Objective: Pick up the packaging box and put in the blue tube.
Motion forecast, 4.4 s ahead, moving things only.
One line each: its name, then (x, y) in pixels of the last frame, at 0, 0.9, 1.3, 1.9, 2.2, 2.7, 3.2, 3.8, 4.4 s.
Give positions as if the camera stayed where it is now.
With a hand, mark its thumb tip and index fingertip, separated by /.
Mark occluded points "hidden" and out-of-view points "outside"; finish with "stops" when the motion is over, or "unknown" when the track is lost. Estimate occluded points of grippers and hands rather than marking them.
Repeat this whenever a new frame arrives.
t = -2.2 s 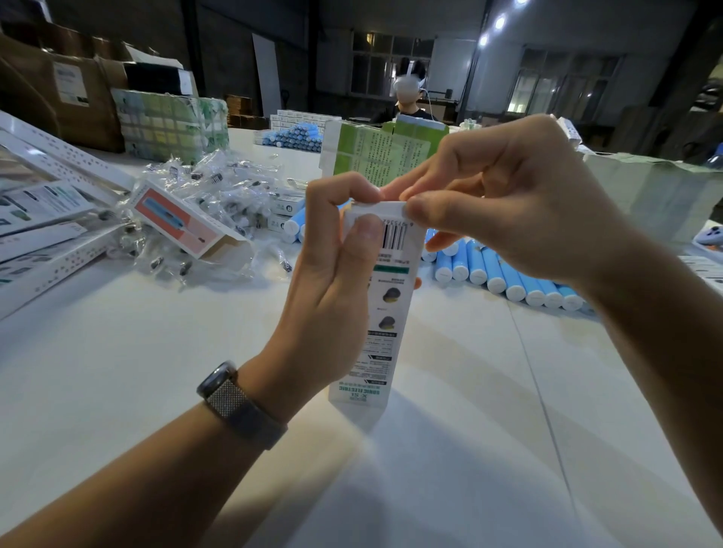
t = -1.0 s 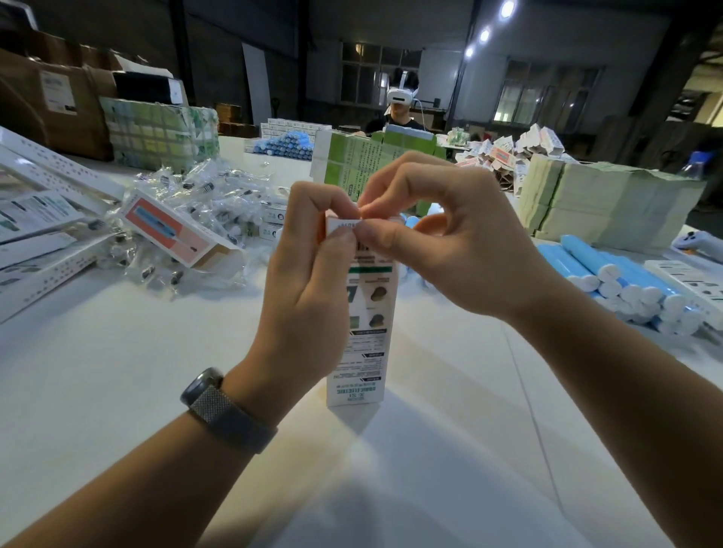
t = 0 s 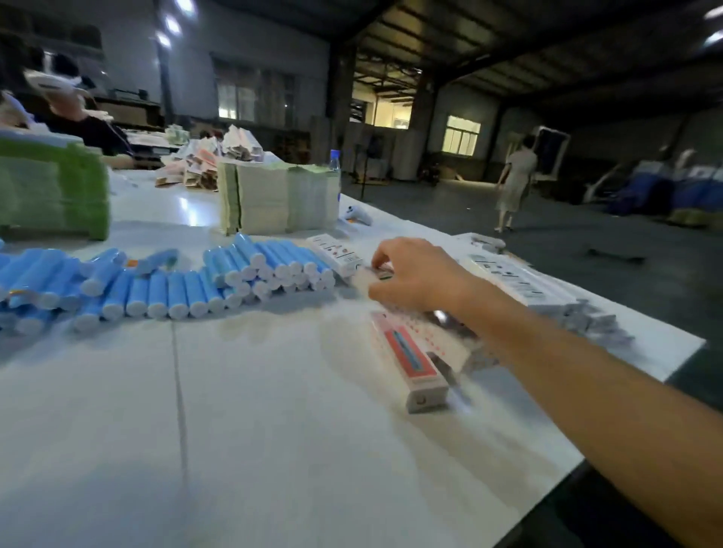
white and pink toothbrush box: (244, 354) (433, 328) hidden hidden hidden hidden hidden hidden hidden

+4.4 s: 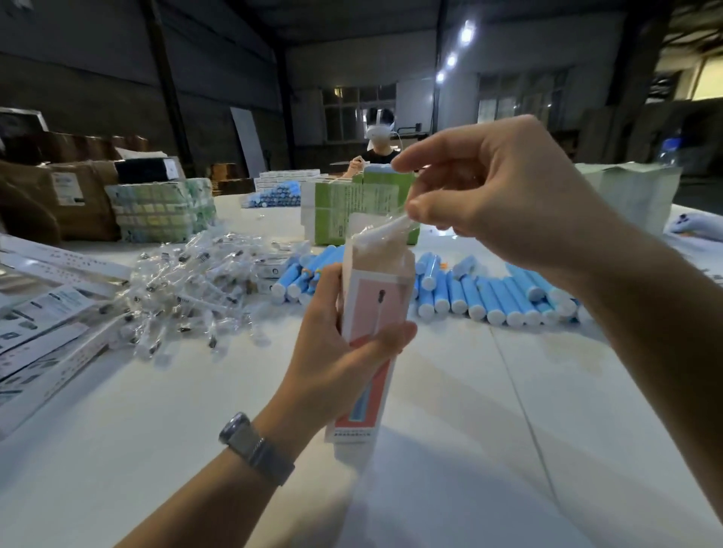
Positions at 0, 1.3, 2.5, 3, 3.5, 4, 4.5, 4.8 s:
white and pink toothbrush box: (368, 345) (351, 358) (348, 359) (353, 357) (358, 358) (357, 358) (353, 358) (348, 358)
blue tube toothbrush handle: hidden (442, 290) (432, 304) (426, 145) (385, 177) (367, 259) (358, 264) (353, 268)
left hand: (414, 324)/(379, 283) (395, 324)/(362, 288) (386, 319)/(351, 284) (388, 319)/(354, 288) (399, 320)/(358, 289) (389, 319)/(354, 285) (365, 309)/(319, 256) (356, 306)/(334, 268)
right hand: (404, 209)/(390, 170) (417, 318)/(415, 306) (409, 302)/(414, 298) (387, 195)/(398, 150) (360, 206)/(367, 176) (348, 229)/(347, 208) (355, 259)/(344, 255) (355, 264)/(342, 253)

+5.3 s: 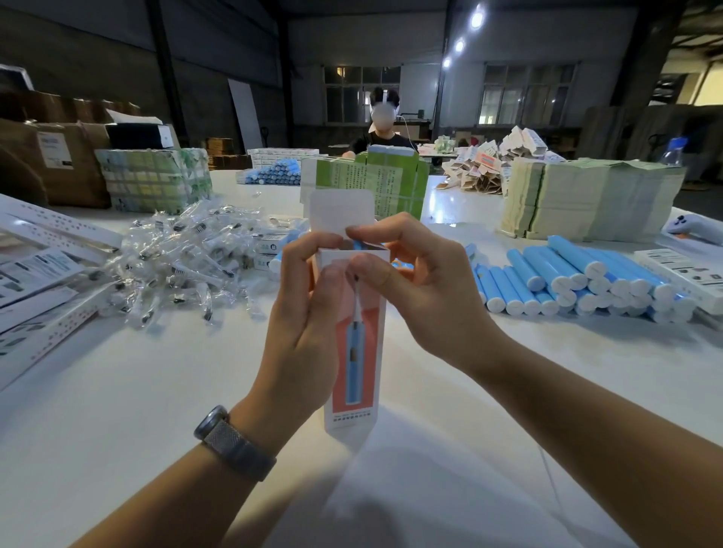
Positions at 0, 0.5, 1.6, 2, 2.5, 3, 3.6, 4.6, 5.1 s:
left hand: (333, 261)/(350, 245) (330, 265)/(333, 247) (331, 264)/(341, 248) (340, 258)/(347, 234) (342, 258)/(346, 224) (342, 263)/(355, 231) (345, 262)/(360, 232) (341, 257)/(338, 264) (324, 255)/(325, 250)
right hand: (353, 256)/(351, 233) (361, 249)/(345, 240) (354, 256)/(352, 245) (363, 248)/(340, 230) (361, 239)/(342, 226) (373, 236)/(355, 232) (353, 243)/(359, 246) (356, 257)/(350, 257) (345, 260)/(351, 248)

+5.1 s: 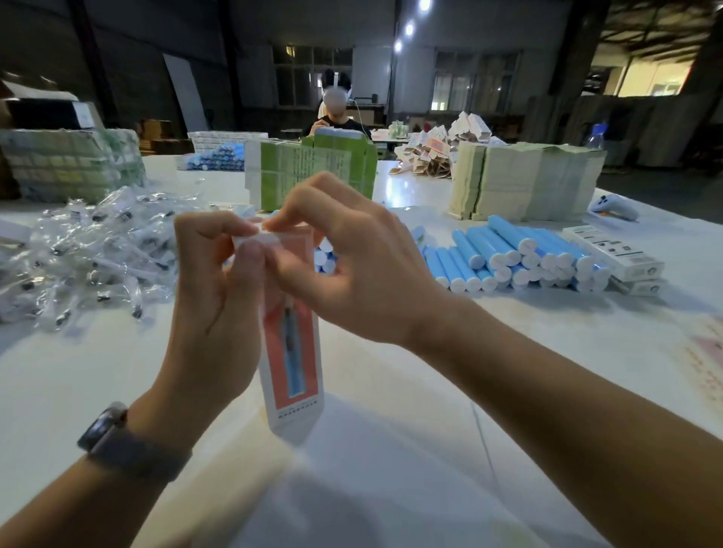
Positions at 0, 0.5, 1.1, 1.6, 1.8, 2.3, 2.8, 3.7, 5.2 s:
white and pink toothbrush box: (288, 333) hidden hidden outside hidden hidden hidden hidden hidden
white and pink toothbrush box: outside outside outside outside outside outside outside (295, 303) (270, 286)

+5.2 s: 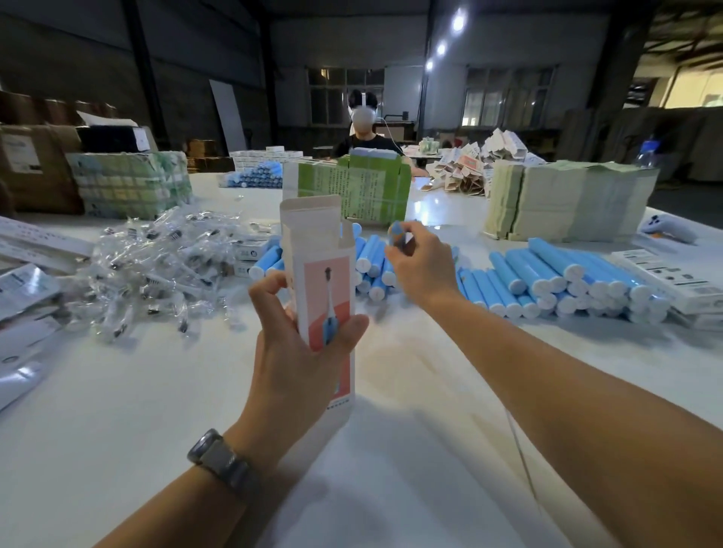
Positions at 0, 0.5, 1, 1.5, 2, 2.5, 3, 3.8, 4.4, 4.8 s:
white and pink toothbrush box: (323, 322) (351, 330) (357, 333) (348, 333) (343, 336) (230, 290) (123, 279) (308, 316) (322, 318) (315, 317)
blue tube toothbrush handle: (396, 235) (434, 168) (387, 209) (369, 238) hidden hidden hidden hidden hidden hidden
wrapped toothbrush head: hidden hidden hidden hidden hidden hidden hidden (359, 191) (345, 224) hidden
left hand: (372, 320)/(303, 283) (373, 328)/(328, 297) (373, 332)/(341, 303) (366, 325)/(337, 298) (359, 315)/(333, 294) (248, 253)/(211, 257) (140, 260)/(79, 254) (335, 308)/(293, 269) (346, 313)/(312, 276) (335, 312)/(302, 272)
right hand: (393, 244)/(392, 235) (438, 110)/(463, 60) (359, 207)/(393, 100) (359, 241)/(373, 162) (361, 241)/(353, 247) (296, 226)/(285, 215) (177, 327)/(183, 324) (342, 164)/(383, 108) (327, 182)/(368, 173) (308, 233)/(331, 232)

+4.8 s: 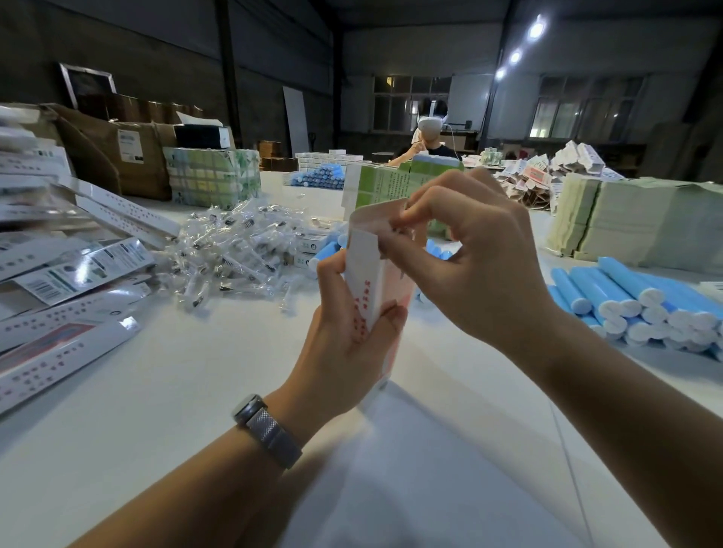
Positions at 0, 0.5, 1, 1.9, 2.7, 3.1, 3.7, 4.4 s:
white and pink toothbrush box: (378, 303) (377, 323) (369, 324) (369, 327) (371, 333) (369, 332) (377, 330) (377, 337)
left hand: (394, 303)/(369, 261) (388, 282)/(363, 243) (363, 271)/(345, 209) (361, 271)/(369, 237) (361, 270)/(362, 239) (356, 271)/(360, 239) (369, 277)/(365, 223) (365, 275)/(370, 251)
right hand: (380, 224)/(400, 226) (377, 235)/(376, 248) (368, 255)/(401, 205) (386, 250)/(379, 251) (381, 245)/(384, 243) (376, 253)/(368, 239) (374, 239)/(378, 238) (387, 250)/(375, 241)

